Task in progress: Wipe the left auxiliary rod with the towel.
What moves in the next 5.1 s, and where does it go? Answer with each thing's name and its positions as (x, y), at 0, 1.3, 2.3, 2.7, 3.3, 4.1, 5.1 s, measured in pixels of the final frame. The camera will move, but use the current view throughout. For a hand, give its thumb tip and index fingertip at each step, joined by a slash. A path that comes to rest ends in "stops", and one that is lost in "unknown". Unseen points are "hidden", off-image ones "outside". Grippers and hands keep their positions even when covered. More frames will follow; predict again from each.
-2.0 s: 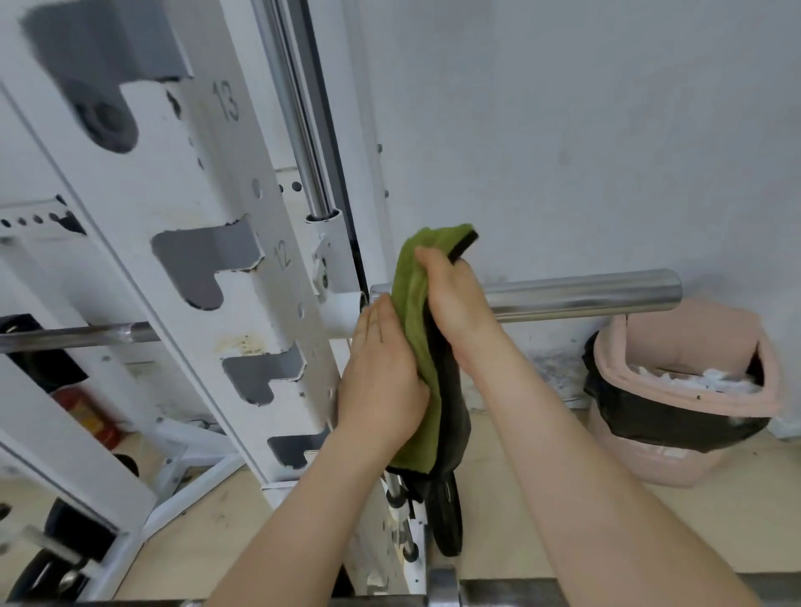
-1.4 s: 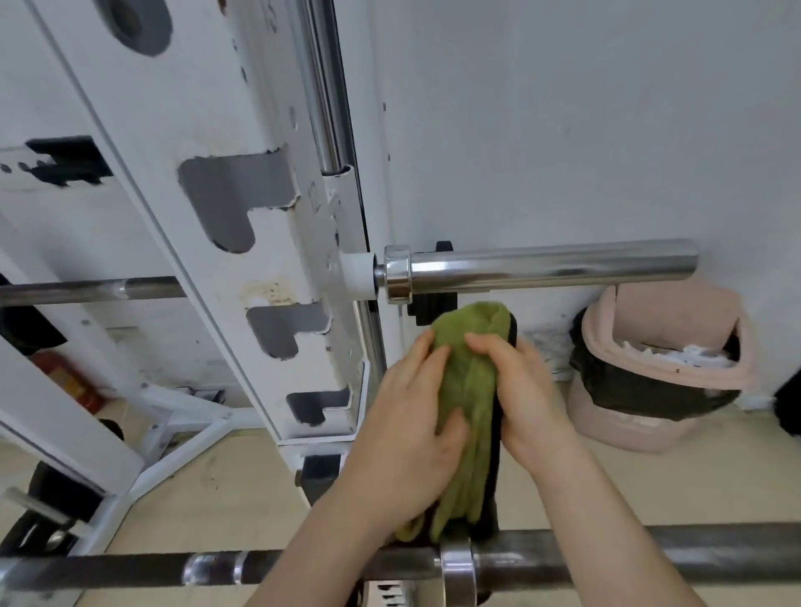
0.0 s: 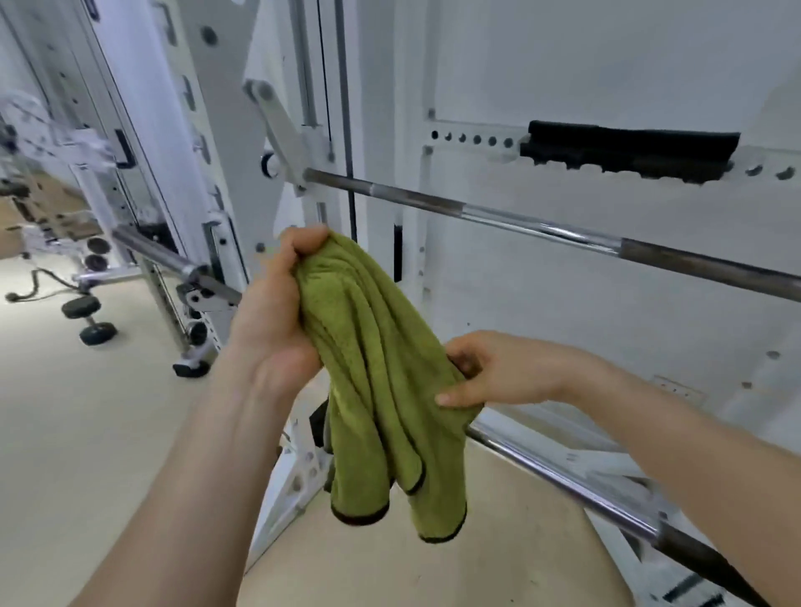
green and grey towel: (388, 382) (144, 182) (237, 178) (224, 175) (219, 184) (217, 176) (176, 171)
left hand: (337, 235)/(344, 251) (130, 153)/(140, 175) (250, 163)/(248, 164) (240, 165)/(242, 153) (217, 160)/(224, 150) (213, 162)/(218, 148) (179, 125)/(173, 118)
right hand: (430, 397)/(421, 386) (144, 148)/(141, 135) (198, 203)/(230, 182) (206, 189)/(225, 160) (236, 173)/(247, 150) (244, 176)/(253, 168) (191, 173)/(192, 174)

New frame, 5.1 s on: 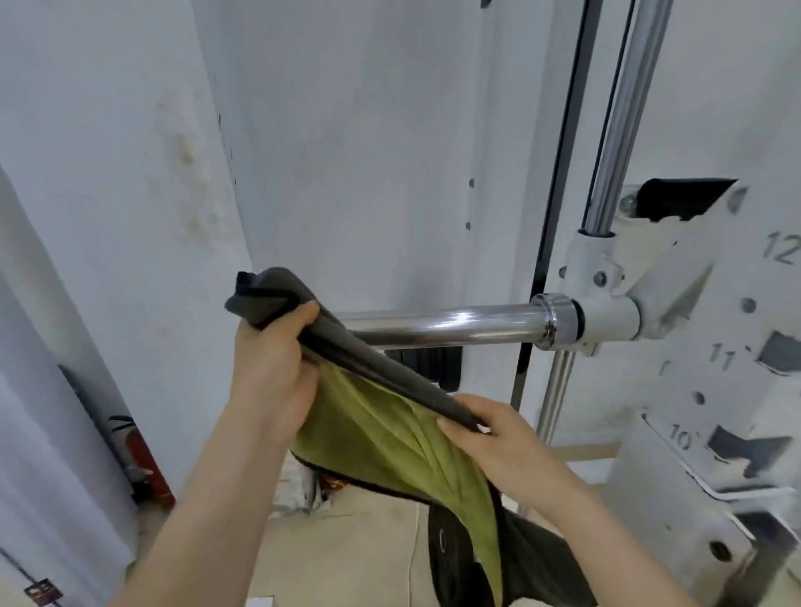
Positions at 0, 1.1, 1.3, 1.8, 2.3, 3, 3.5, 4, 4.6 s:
green and grey towel: (400, 432) (378, 404) (382, 411) (358, 383) (382, 393) (404, 385) (428, 389) (485, 362) (489, 367)
left hand: (318, 305)/(306, 293) (299, 295)/(318, 308) (302, 295)/(307, 318) (294, 314)/(308, 309) (295, 294)/(316, 326) (305, 319)/(316, 325) (315, 321)/(324, 321) (445, 293)/(412, 334) (424, 313)/(412, 322)
right hand: (436, 416)/(423, 416) (318, 368)/(328, 347) (368, 365)/(364, 319) (301, 367)/(310, 341) (340, 357)/(357, 328) (390, 358)/(408, 329) (405, 354)/(408, 320) (480, 338)/(489, 309) (489, 326)/(501, 301)

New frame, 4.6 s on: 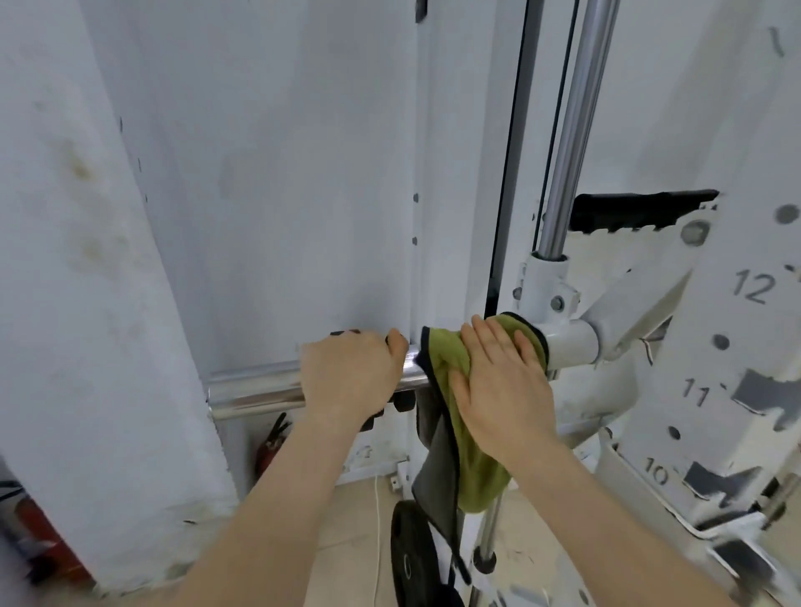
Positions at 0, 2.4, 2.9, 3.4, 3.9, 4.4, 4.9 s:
green and grey towel: (457, 407) (488, 391) (502, 428) (396, 402) (292, 416) (455, 390) (428, 456)
left hand: (382, 350)/(369, 361) (404, 328)/(387, 354) (406, 352)/(393, 362) (268, 352)/(261, 389) (228, 374)/(247, 352) (409, 406)/(406, 379) (341, 359)/(343, 358)
right hand: (455, 363)/(463, 331) (540, 329)/(492, 338) (469, 323)/(487, 360) (396, 324)/(422, 358) (283, 375)/(308, 391) (504, 391)/(493, 392) (423, 354)/(424, 332)

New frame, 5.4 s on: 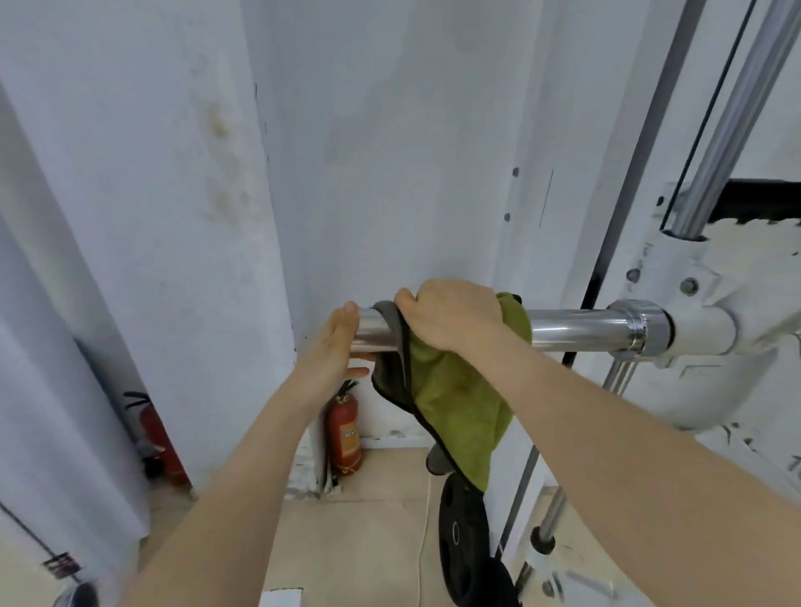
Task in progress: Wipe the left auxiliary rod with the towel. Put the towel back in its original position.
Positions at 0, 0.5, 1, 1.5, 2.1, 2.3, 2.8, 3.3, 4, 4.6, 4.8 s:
green and grey towel: (451, 382) (448, 422) (509, 414) (551, 422) (613, 428) (614, 413) (523, 415) (410, 426) (476, 471) (258, 519) (219, 500)
left hand: (355, 304)/(374, 314) (350, 303)/(357, 329) (360, 312)/(372, 307) (362, 327)/(371, 306) (471, 363)/(465, 343) (472, 359)/(461, 334) (452, 356)/(463, 299) (426, 449)/(397, 413) (405, 316)/(464, 340) (106, 426)/(118, 448) (122, 468)/(107, 496)
right hand: (404, 286)/(428, 319) (394, 354)/(390, 306) (472, 363)/(468, 331) (559, 349)/(559, 318) (615, 352)/(611, 307) (598, 361)/(600, 333) (477, 340)/(475, 300) (404, 337)/(382, 335) (517, 413)/(486, 492) (383, 394)/(378, 405) (344, 424)/(343, 430)

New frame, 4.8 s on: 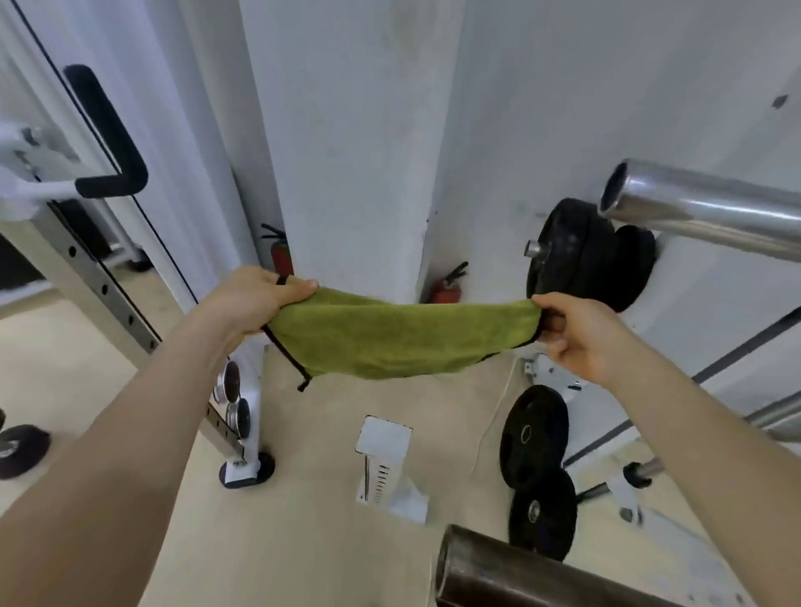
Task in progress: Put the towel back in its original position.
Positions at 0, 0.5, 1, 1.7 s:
green and grey towel: (400, 335) (398, 337) (369, 460) (380, 435)
left hand: (323, 278)/(310, 299) (318, 285)/(322, 286) (299, 457)/(298, 448) (401, 443)/(411, 430)
right hand: (531, 303)/(528, 310) (503, 335)/(501, 333) (450, 488)/(438, 483) (502, 439)/(491, 432)

